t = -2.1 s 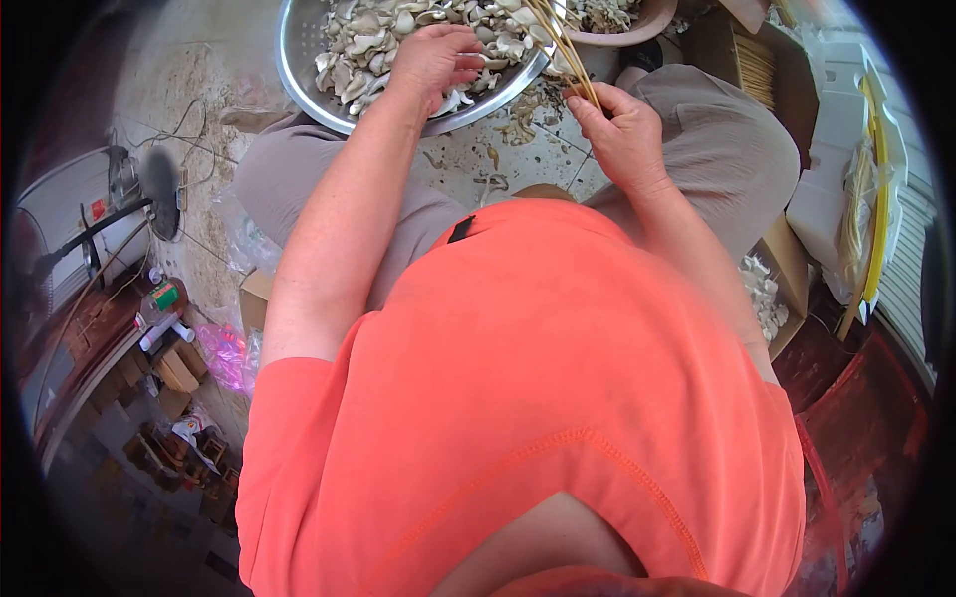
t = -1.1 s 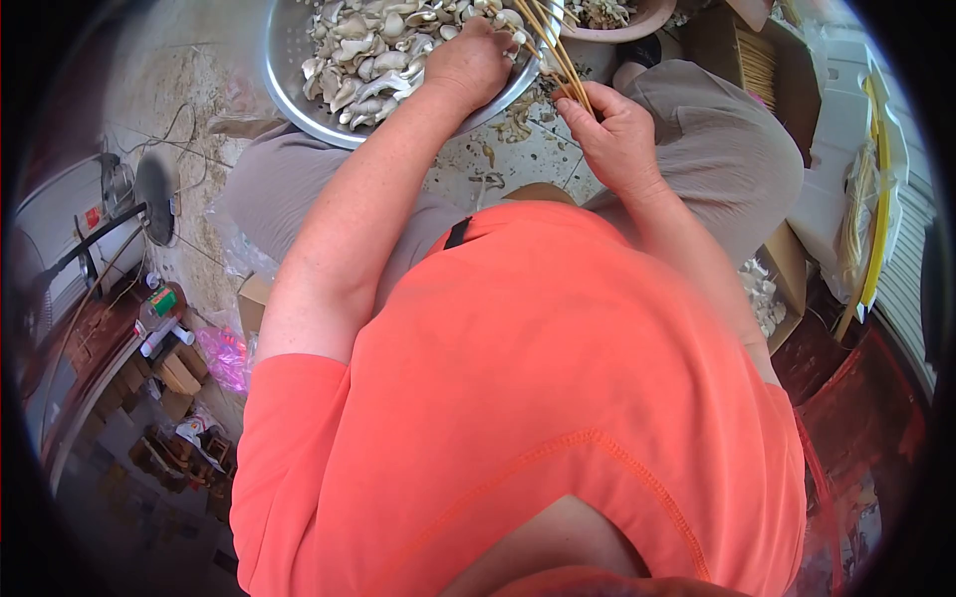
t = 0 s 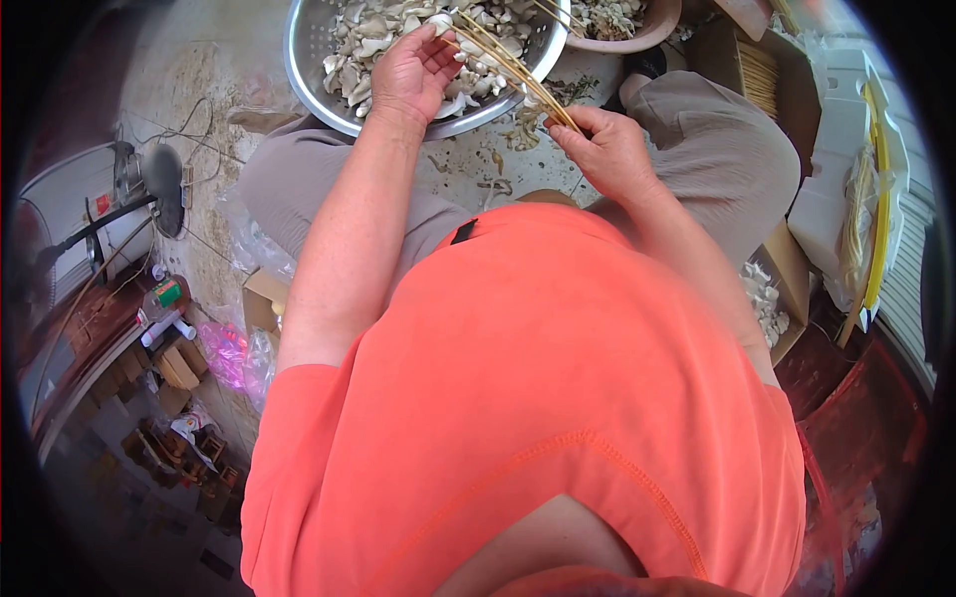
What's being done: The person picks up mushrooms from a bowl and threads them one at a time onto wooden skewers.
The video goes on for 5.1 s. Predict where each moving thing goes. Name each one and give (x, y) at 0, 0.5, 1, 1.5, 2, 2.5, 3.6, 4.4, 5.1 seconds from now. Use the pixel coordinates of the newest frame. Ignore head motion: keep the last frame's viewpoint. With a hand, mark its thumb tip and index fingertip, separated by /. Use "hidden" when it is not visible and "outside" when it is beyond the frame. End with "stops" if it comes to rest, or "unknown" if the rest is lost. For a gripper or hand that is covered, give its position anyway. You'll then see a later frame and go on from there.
oyster mushroom piece: (441, 24) (449, 26) (450, 28) (461, 35) (465, 35) (467, 37) (466, 39) (470, 36) (456, 33)
left hand: (428, 29)/(438, 29) (438, 32)/(445, 32) (440, 34)/(446, 34) (450, 40)/(454, 41) (454, 40)/(461, 44) (456, 40)/(462, 45) (460, 44)/(466, 47) (461, 40)/(468, 43) (444, 37)/(452, 40)

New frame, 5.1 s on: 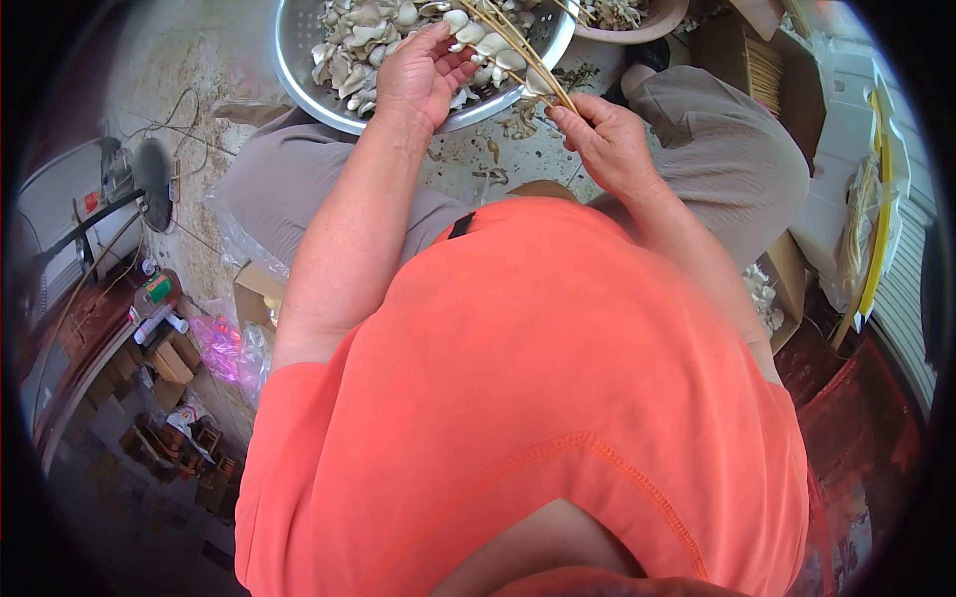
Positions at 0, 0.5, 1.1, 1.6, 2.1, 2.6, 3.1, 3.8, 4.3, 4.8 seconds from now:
bunch of wooden skewers: (527, 55) (532, 66) (533, 61) (528, 68) (522, 81) (521, 85) (522, 86) (540, 80) (553, 74) (527, 81)
oyster mushroom piece: (456, 21) (462, 25) (457, 21) (454, 34) (443, 49) (441, 53) (445, 47) (485, 60) (501, 47) (482, 67)
left hand: (443, 25)/(451, 29) (453, 32)/(458, 31) (493, 63)/(487, 46) (503, 83)/(498, 67) (492, 89)/(499, 88) (471, 75)/(473, 78) (431, 53)/(439, 54) (386, 27)/(385, 23) (455, 96)/(453, 90) (400, 48)/(410, 44)
right hand: (556, 113)/(553, 116) (559, 125)/(556, 125) (557, 123)/(554, 123) (556, 132)/(552, 133) (554, 144)/(554, 143) (555, 148)/(552, 146) (555, 147)/(552, 146) (562, 141)/(559, 140) (568, 132)/(563, 130) (553, 144)/(550, 145)

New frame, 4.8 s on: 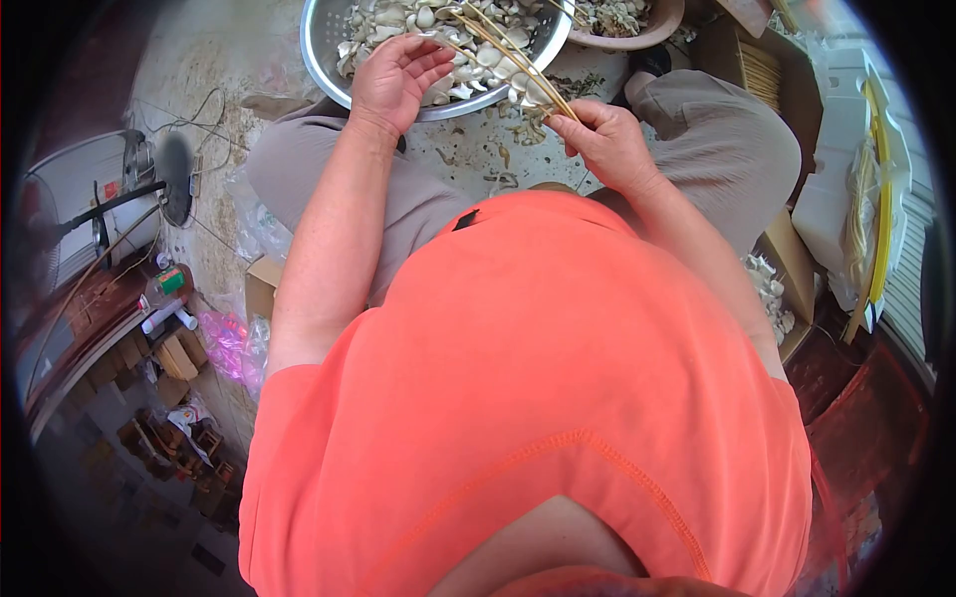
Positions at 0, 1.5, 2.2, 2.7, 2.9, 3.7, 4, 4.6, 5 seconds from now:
bunch of wooden skewers: (527, 67) (519, 75) outside outside outside (547, 20) (529, 32) (512, 57) (507, 58)
oyster mushroom piece: hidden hidden hidden hidden hidden hidden (474, 11) (451, 20) (440, 22)
single wooden skewer: hidden hidden hidden hidden hidden hidden hidden (514, 58) (516, 124)
left hand: (416, 38)/(424, 36) (461, 52)/(444, 53) (383, 26)/(383, 25) (438, 37)/(438, 32) (447, 38)/(446, 35) (494, 35)/(499, 32) (455, 20)/(470, 18) (442, 25)/(454, 27) (431, 27)/(444, 30)
right hand: (551, 122)/(550, 127) (543, 126)/(544, 131) outside outside outside (576, 86)/(573, 93) (565, 92)/(555, 101) (553, 108)/(546, 123) (549, 112)/(542, 122)

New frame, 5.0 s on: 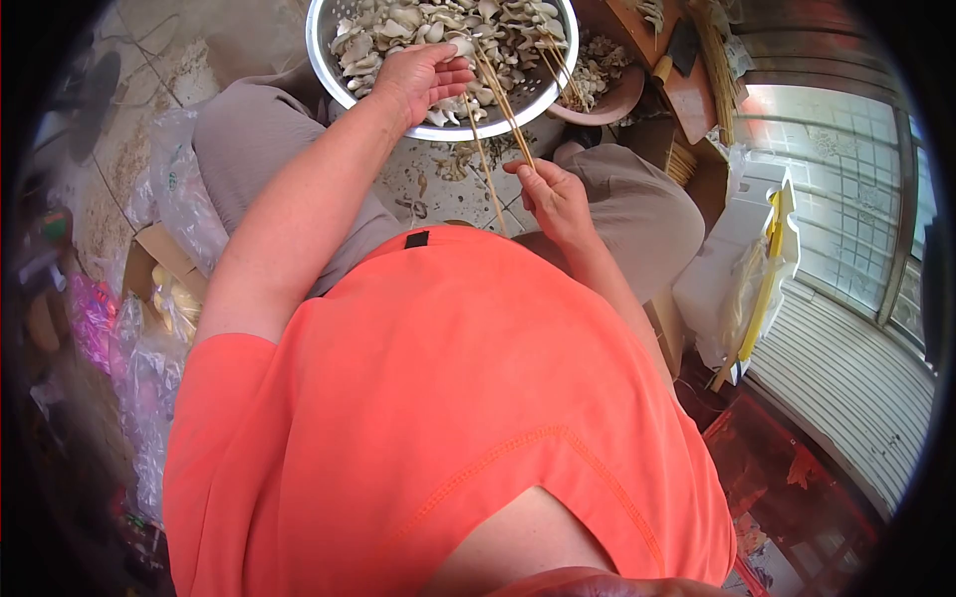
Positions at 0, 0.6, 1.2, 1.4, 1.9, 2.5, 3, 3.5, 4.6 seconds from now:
bunch of wooden skewers: (505, 106) (490, 125) (504, 86) (479, 106) (503, 114) (511, 115) (531, 102) (557, 106) (519, 115)
oyster mushroom piece: (460, 46) (463, 61) (467, 61) (453, 44) (455, 45) (475, 61) (534, 108) (559, 112) (522, 121)
oyster mushroom piece: hidden hidden hidden hidden hidden hidden hidden (519, 91) (489, 67)
left hand: (452, 47)/(457, 54) (457, 62)/(458, 68) (463, 65)/(462, 69) (446, 44)/(448, 50) (446, 45)/(449, 51) (470, 61)/(470, 65) (499, 85)/(488, 75) (511, 95)/(515, 92) (473, 61)/(471, 57)
right hand: (523, 167)/(508, 172) (502, 177)/(488, 184) (497, 139)/(484, 147) (492, 157)/(479, 168) (513, 162)/(501, 165) (519, 161)/(509, 162) (537, 149)/(525, 147) (555, 151)/(543, 149) (531, 162)/(520, 163)

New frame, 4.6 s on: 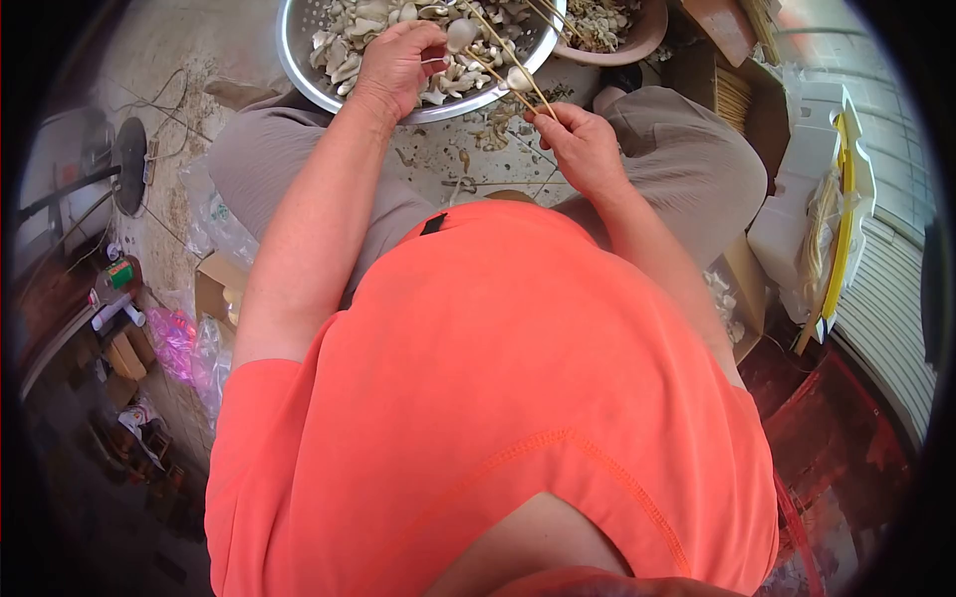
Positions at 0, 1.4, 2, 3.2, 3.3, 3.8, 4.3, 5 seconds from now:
bunch of wooden skewers: (512, 72) (486, 80) (489, 79) (510, 67) (508, 66) (498, 74) (497, 77) (514, 66)
oyster mushroom piece: (518, 78) (496, 87) (505, 90) (523, 79) (523, 79) (510, 85) (512, 91) (524, 77)
oyster mushroom piece: (462, 33) (417, 33) (487, 75) (508, 61) (508, 61) (496, 68) (497, 74) (510, 59)
left hand: (440, 33)/(440, 29) (399, 44)/(390, 36) (472, 79)/(467, 68) (440, 57)/(437, 47) (429, 43)/(427, 44) (425, 37)/(430, 43) (422, 39)/(430, 43) (461, 44)/(466, 49)
right hand: (540, 119)/(530, 122) (520, 128)/(514, 128) (524, 125)/(519, 122) (540, 119)/(530, 119) (540, 118)/(530, 119) (532, 123)/(524, 124) (535, 128)/(529, 127) (543, 115)/(540, 110)

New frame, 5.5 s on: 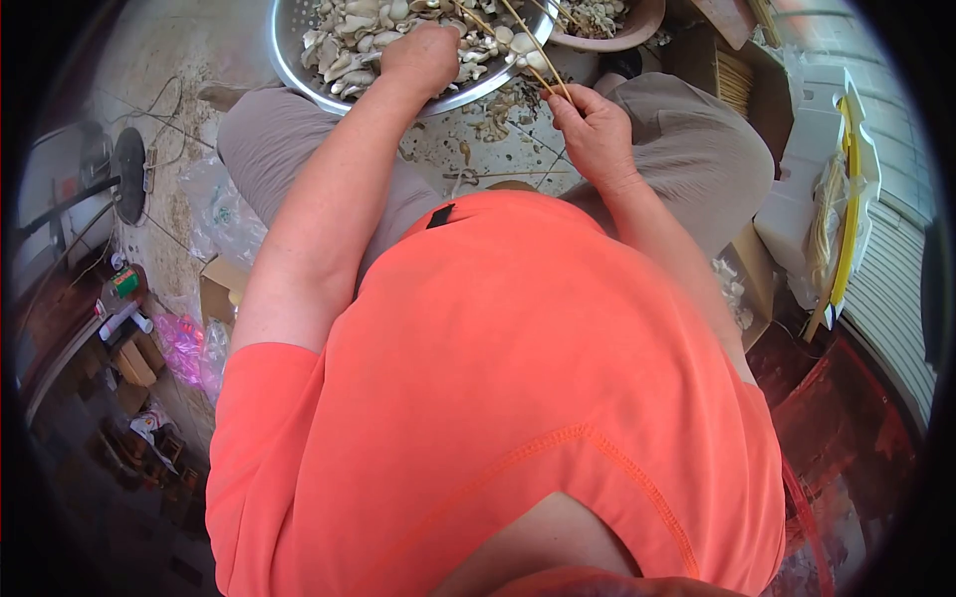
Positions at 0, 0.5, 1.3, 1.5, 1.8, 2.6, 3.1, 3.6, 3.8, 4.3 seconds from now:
bunch of wooden skewers: (506, 56) (503, 57) (496, 66) (496, 66) (497, 66) (500, 67) (551, 53) (537, 55) stops
oyster mushroom piece: (519, 68) (517, 70) (510, 79) (510, 79) (511, 78) (513, 75) (545, 51) (533, 58) stops
oyster mushroom piece: (503, 51) (501, 54) (494, 64) (496, 64) (496, 64) (497, 62) (535, 35) (523, 42) stops
oyster mushroom piece: (453, 27) (428, 35) (418, 21) (417, 18) (427, 24) (463, 43) (508, 10) (493, 15) stops
left hand: (442, 54)/(454, 46) (416, 20)/(422, 23) (405, 30)/(399, 20) (400, 28)/(394, 19) (412, 31)/(406, 22) (457, 56)/(452, 42) (456, 63)/(451, 47) (454, 58)/(460, 43) (456, 51)/(458, 39) (463, 55)/(469, 48)

